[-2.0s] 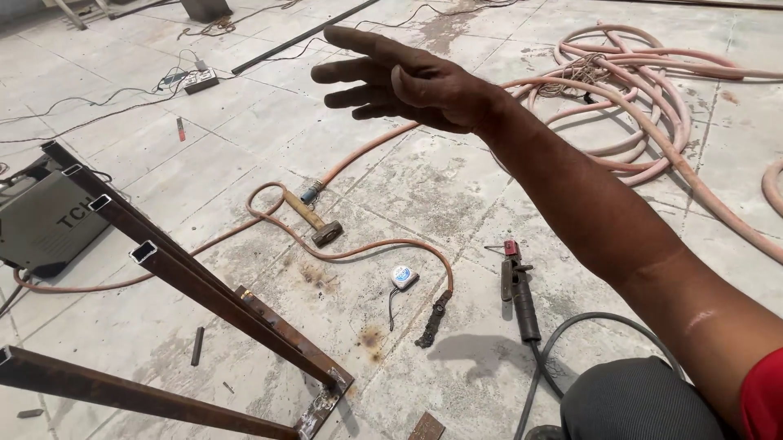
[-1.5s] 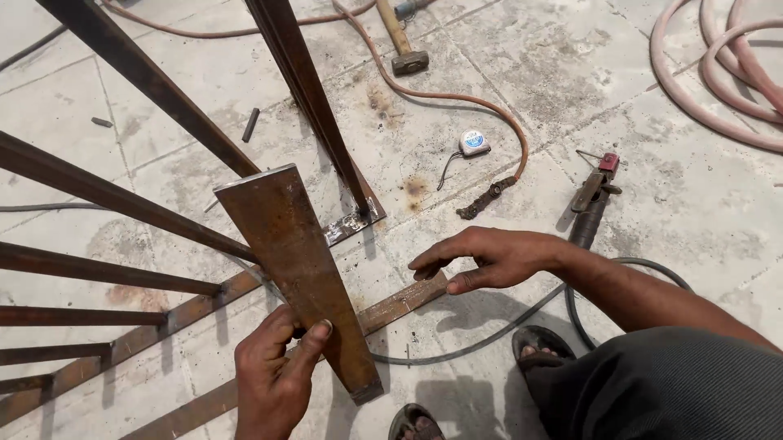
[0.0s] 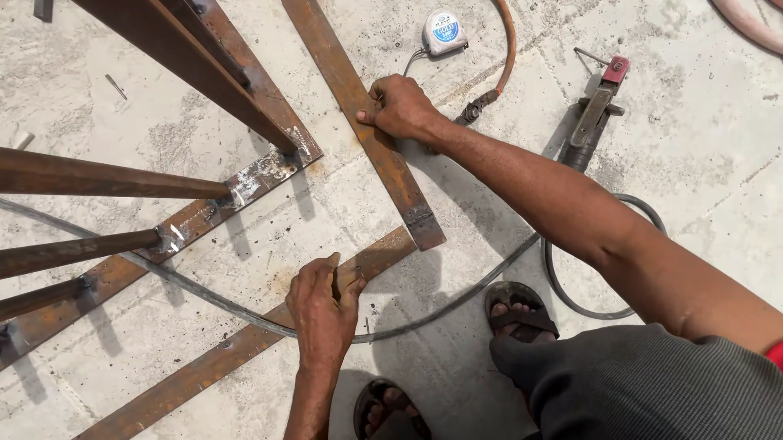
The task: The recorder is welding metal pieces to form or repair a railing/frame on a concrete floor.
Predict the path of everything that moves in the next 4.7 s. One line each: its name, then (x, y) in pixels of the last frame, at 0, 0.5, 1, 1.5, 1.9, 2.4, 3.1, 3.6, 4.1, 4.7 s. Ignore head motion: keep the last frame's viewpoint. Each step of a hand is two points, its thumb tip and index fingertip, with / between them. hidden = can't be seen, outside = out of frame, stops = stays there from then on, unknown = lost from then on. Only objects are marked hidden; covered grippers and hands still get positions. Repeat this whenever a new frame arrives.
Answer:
short rusty flat steel bar: (365, 120) (368, 117) (357, 119) (452, 55) (368, 126) (368, 114) (354, 106) (352, 123) (342, 113) (334, 113)
left hand: (362, 282)/(335, 260) (352, 297)/(328, 267) (347, 301)/(328, 270) (344, 302)/(331, 272) (343, 302)/(328, 271) (345, 304)/(324, 272) (337, 295)/(317, 264) (332, 286)/(314, 260) (324, 290)/(307, 262) (320, 285)/(311, 267)
right hand: (358, 118)/(378, 115) (351, 139)/(381, 102) (346, 118)/(362, 110) (399, 63)/(399, 44) (374, 139)/(378, 129) (385, 139)/(383, 132) (400, 222)/(402, 169) (391, 209)/(388, 152) (381, 211)/(384, 157) (383, 259)/(344, 224)

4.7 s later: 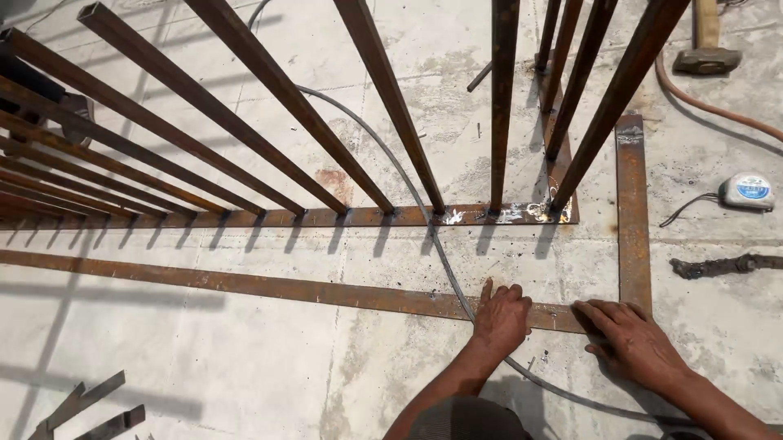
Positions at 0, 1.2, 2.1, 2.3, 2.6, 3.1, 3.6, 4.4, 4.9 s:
short rusty flat steel bar: (634, 220) (636, 216) (644, 227) (642, 225) (644, 225) (646, 224) (648, 227) (647, 223) (657, 229)
left hand: (521, 328)/(523, 311) (524, 325)/(527, 305) (525, 331)/(528, 303) (524, 328)/(528, 302) (526, 331)/(529, 302) (526, 332)/(529, 305) (528, 334)/(530, 305) (527, 333)/(529, 303) (535, 342)/(537, 310)
right hand: (588, 350)/(577, 300) (596, 321)/(580, 290) (593, 328)/(587, 302) (593, 328)/(587, 303) (594, 328)/(588, 306) (593, 331)/(589, 310) (596, 332)/(590, 311) (597, 330)/(588, 309) (643, 367)/(659, 312)

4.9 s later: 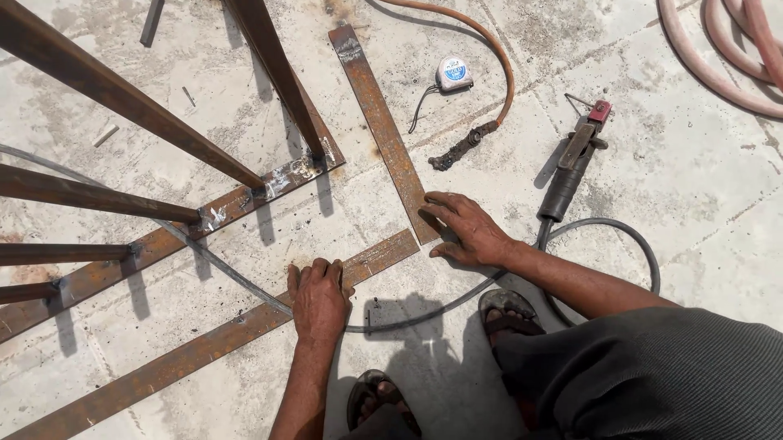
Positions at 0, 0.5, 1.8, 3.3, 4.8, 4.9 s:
right hand: (432, 260)/(421, 209) (437, 249)/(424, 200) (439, 253)/(425, 196) (437, 247)/(426, 195) (445, 244)/(432, 189) (445, 246)/(431, 189)

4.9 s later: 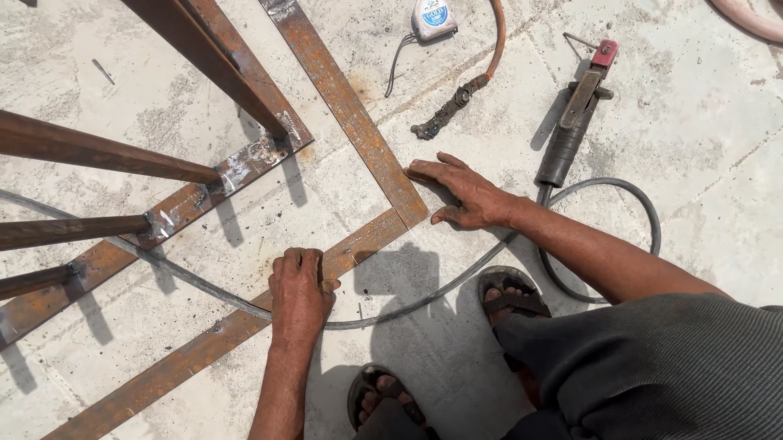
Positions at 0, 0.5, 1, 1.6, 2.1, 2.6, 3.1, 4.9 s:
short rusty flat steel bar: (346, 105) (341, 96) (322, 112) stops
ground clamp on orange cable: (448, 110) (448, 110) (430, 108) (426, 113) (424, 121) (421, 121) (418, 133) hidden
left hand: (335, 285)/(319, 257) (332, 278)/(316, 248) (322, 283)/(306, 255) (314, 290)/(296, 260) (312, 293)/(293, 263) (309, 294)/(290, 262) (308, 297)/(288, 264) (302, 235)/(285, 212)
right hand: (431, 228)/(411, 165) (427, 211)/(411, 154) (451, 113)/(437, 67) (456, 104)/(449, 79) (461, 98)/(455, 83) (456, 111)/(446, 88) (456, 113)/(450, 100) unknown

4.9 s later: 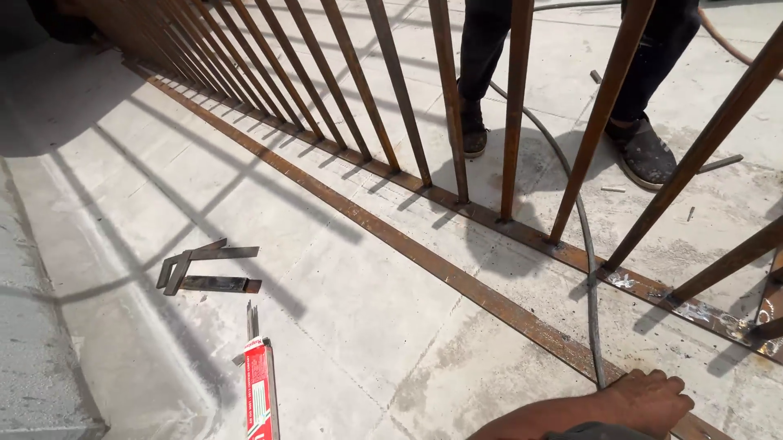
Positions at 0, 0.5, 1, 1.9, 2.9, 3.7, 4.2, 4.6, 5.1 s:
steel try square: (206, 254) (206, 254) (206, 254) (206, 254) (206, 254) (206, 254) (206, 254) (245, 169) (435, 341)
left hand: (664, 435)/(676, 411) (606, 346)/(603, 309) (262, 257)/(238, 260) outside outside outside (543, 350)/(518, 325) (370, 235)/(307, 201) outside/(553, 435)

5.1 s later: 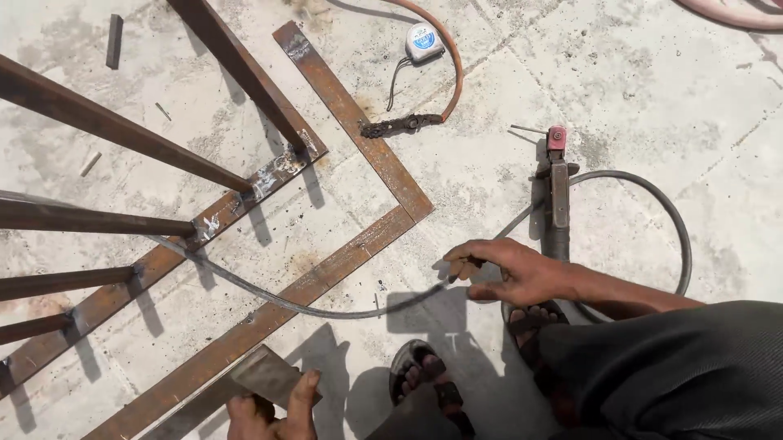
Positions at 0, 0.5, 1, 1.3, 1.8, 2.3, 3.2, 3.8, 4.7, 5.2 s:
steel try square: (232, 389) (403, 265) (412, 217) (411, 218) (411, 217) (412, 217) (430, 163) (364, 126) (349, 132) (354, 135)
left hand: (327, 364)/(304, 370) (465, 262)/(467, 274) (377, 273)/(362, 259) (365, 280)/(358, 265) (369, 276)/(358, 266) (369, 275)/(353, 259) (417, 240)/(394, 220) (384, 211)/(367, 184) (365, 207)/(354, 185) (369, 211)/(361, 189)
right hand: (466, 298)/(441, 259) (475, 266)/(463, 253) (478, 225)/(468, 218) (476, 221)/(468, 212) (482, 219)/(475, 209) (482, 221)/(475, 212) (466, 266)/(469, 252) (438, 263)/(426, 245) (443, 270)/(428, 259) (442, 271)/(429, 260)

